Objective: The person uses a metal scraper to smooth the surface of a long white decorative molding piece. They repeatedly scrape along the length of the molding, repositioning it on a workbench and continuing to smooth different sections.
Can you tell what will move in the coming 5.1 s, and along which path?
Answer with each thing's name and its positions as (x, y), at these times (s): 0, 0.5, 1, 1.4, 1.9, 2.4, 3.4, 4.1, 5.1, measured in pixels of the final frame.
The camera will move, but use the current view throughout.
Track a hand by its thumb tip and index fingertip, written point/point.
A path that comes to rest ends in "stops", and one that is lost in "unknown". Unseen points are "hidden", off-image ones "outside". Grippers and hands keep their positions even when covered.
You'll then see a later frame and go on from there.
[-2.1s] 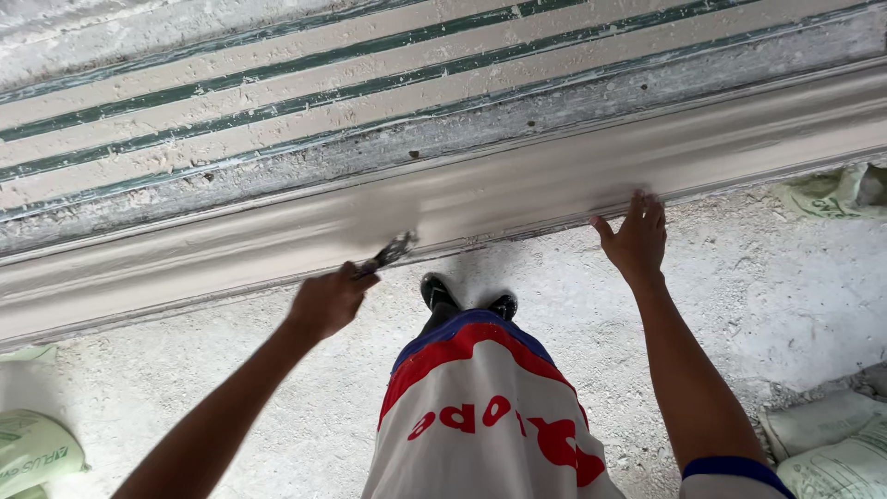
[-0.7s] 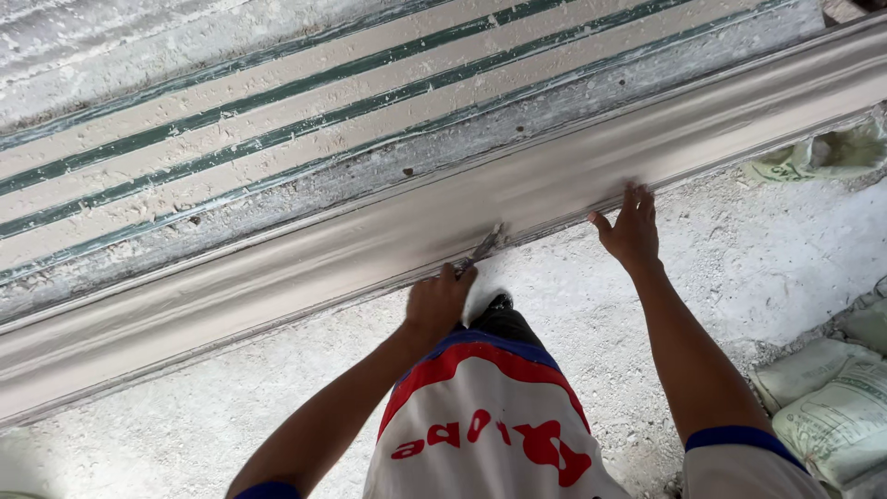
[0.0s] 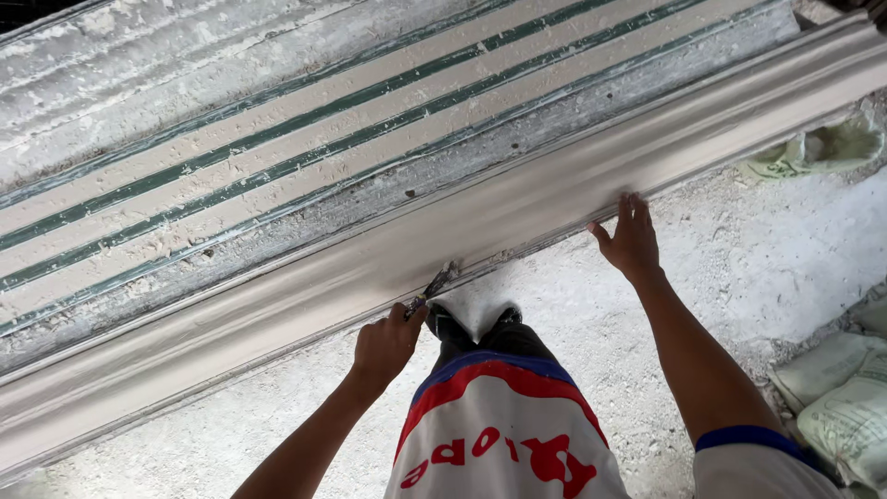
metal scraper with purple handle: (435, 284) (480, 269) (455, 284) (513, 251) (490, 250) (511, 240) (559, 227) (554, 226) (603, 219)
long white plaster molding: (423, 243) (437, 244) (441, 243) (473, 230) (484, 218) (487, 207) (495, 207) (504, 210) (517, 215)
left hand: (412, 321)/(423, 303) (466, 318)/(473, 294) (436, 318)/(444, 304) (492, 293)/(501, 277) (474, 292)/(481, 274) (501, 278)/(501, 264) (546, 263)/(545, 255) (543, 263)/(548, 250) (581, 257)/(587, 244)
right hand: (590, 226)/(627, 193) (593, 227)/(633, 195) (602, 230)/(641, 196) (631, 236)/(646, 201) (690, 188)/(717, 157) (694, 172)/(732, 145) (700, 169)/(743, 142) (701, 171)/(741, 144) (700, 177)/(738, 151)

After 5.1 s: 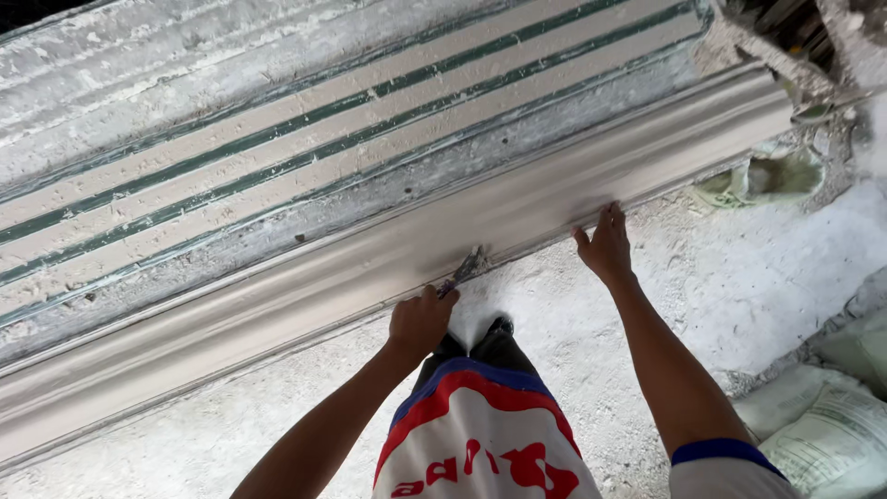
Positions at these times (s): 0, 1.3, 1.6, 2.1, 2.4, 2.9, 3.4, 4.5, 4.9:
metal scraper with purple handle: (463, 269) (497, 254) (509, 250) (566, 231) (536, 252) (553, 230) (556, 230) (567, 235) (582, 232)
long white plaster molding: (388, 262) (406, 256) (407, 259) (436, 250) (490, 224) (514, 207) (492, 211) (502, 221) (498, 224)
left hand: (439, 307)/(447, 293) (480, 295)/(489, 279) (496, 285)/(500, 277) (544, 259)/(547, 256) (523, 288)/(529, 272) (539, 263)/(542, 251) (538, 263)/(542, 250) (553, 273)/(558, 258) (567, 265)/(570, 252)
right hand: (574, 224)/(611, 199) (577, 222)/(611, 197) (575, 223)/(607, 200) (596, 223)/(614, 200) (692, 209)/(690, 190) (707, 160)/(759, 113) (699, 163)/(748, 118) (702, 164)/(744, 117) (697, 165)/(741, 117)

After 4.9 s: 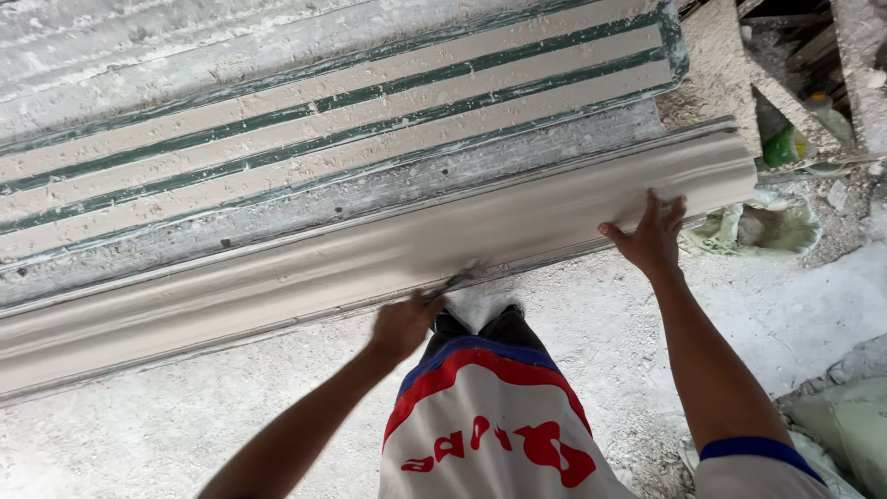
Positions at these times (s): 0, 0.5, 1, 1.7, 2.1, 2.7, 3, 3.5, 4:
metal scraper with purple handle: (455, 281) (435, 282) (447, 280) (455, 280) (478, 275) (430, 283) (508, 273) (520, 279) (490, 290)
long white plaster molding: (381, 258) (377, 254) (369, 258) (370, 258) (366, 261) (358, 255) (358, 264) (369, 271) (381, 282)
left hand: (431, 312)/(440, 300) (404, 315)/(415, 301) (428, 315)/(436, 302) (425, 314)/(437, 299) (443, 311)/(455, 295) (408, 312)/(417, 300) (484, 302)/(494, 288) (495, 312)/(506, 297) (462, 329)/(472, 315)
right hand: (597, 230)/(652, 188) (594, 229)/(647, 188) (584, 231)/(638, 190) (590, 235)/(645, 195) (585, 233)/(638, 192) (582, 234)/(636, 196) (579, 237)/(632, 199) (595, 245)/(636, 207) (633, 277)/(650, 261)

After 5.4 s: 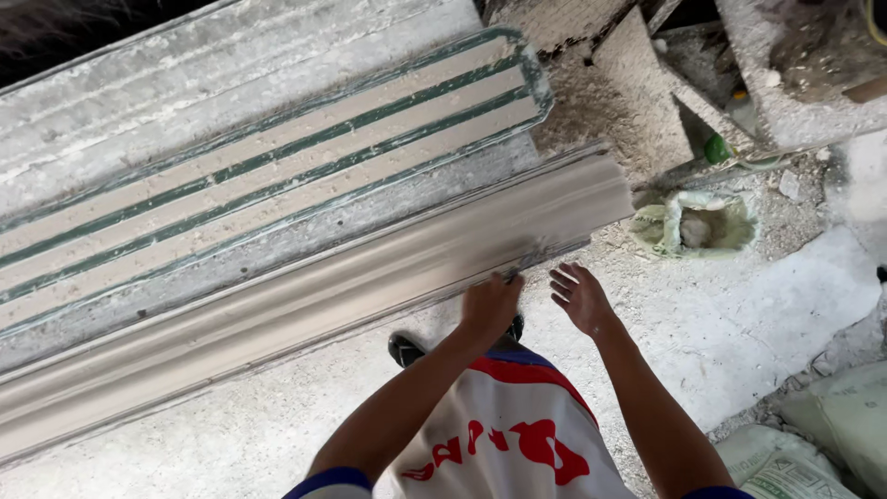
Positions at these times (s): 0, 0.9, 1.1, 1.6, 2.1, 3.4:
metal scraper with purple handle: (520, 266) (578, 244) (549, 254) (575, 247) (594, 238) (591, 232)
left hand: (508, 289)/(515, 276) (560, 274)/(562, 263) (542, 291)/(545, 275) (568, 273)/(563, 266) (579, 268)/(581, 256) (577, 267)/(581, 257)
right hand: (576, 262)/(563, 264) (618, 239)/(625, 229) (621, 235)/(616, 225) (625, 232)/(594, 236) (632, 232)/(595, 236) (648, 242)/(613, 248)

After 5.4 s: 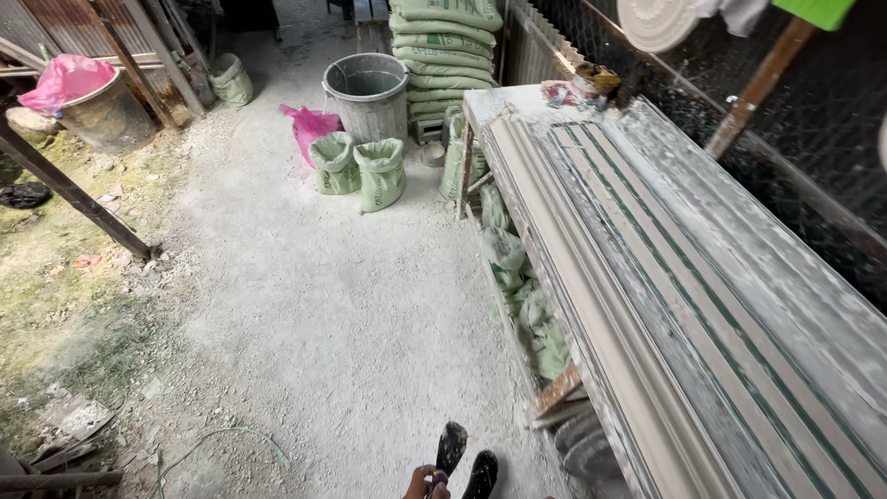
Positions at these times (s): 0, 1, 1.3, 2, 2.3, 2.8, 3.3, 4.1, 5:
metal scraper with purple handle: (448, 453) (442, 229) (436, 174) (507, 146) (512, 144) (519, 162) (523, 169) (515, 156) (506, 136)
long white plaster molding: (607, 316) (607, 316) (607, 316) (607, 316) (519, 145) (500, 151) (500, 147) (499, 145) (503, 162)
left hand: (441, 464)/(436, 452) (436, 230)/(434, 239) (430, 174)/(428, 188) (497, 136)/(496, 131) (504, 138)/(513, 131) (507, 154)/(510, 149) (512, 155)/(514, 151) (510, 148)/(513, 136) (499, 148)/(501, 147)
right hand: (511, 482)/(513, 488) (469, 258)/(466, 263) (462, 219)/(461, 221) (502, 151)/(512, 153) (510, 148)/(516, 147) (516, 162)/(521, 163) (518, 166)/(525, 166) (513, 157)/(520, 159) (502, 134)/(509, 136)

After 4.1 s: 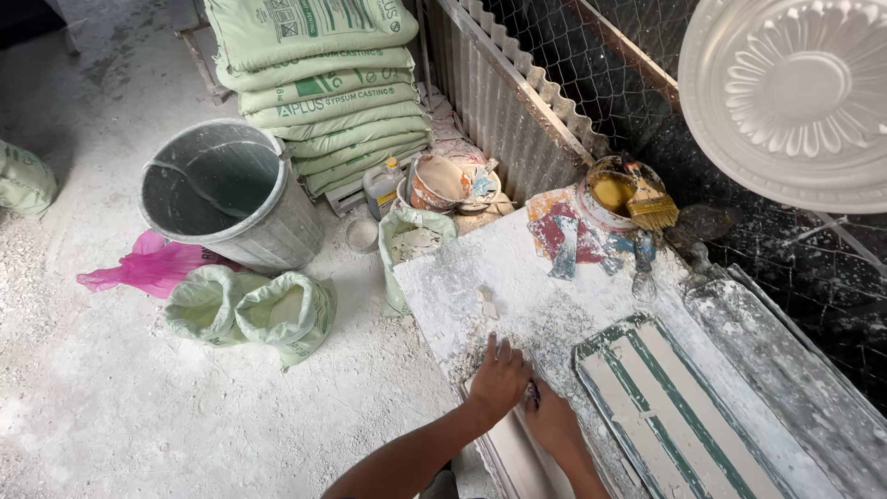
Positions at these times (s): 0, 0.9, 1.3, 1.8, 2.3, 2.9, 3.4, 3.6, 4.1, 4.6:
metal scraper with purple handle: (532, 391) (520, 406) (553, 426) (554, 414) (500, 345) (480, 258) (555, 358) (581, 400) (546, 362) (553, 387)
long white plaster molding: (518, 455) outside outside outside outside outside outside outside outside outside
left hand: (526, 400)/(523, 363) (506, 401)/(506, 390) (513, 399)/(524, 371) (499, 391)/(502, 358) (494, 374)/(502, 370) (462, 276)/(473, 266) (529, 342)/(539, 352) (555, 385)/(566, 396) (518, 331)/(543, 355) (518, 347)/(545, 376)
right hand: (534, 406)/(541, 388) (516, 415)/(523, 391) (554, 443)/(553, 434) (553, 429)/(551, 429) (505, 383)/(506, 365) outside outside outside outside outside

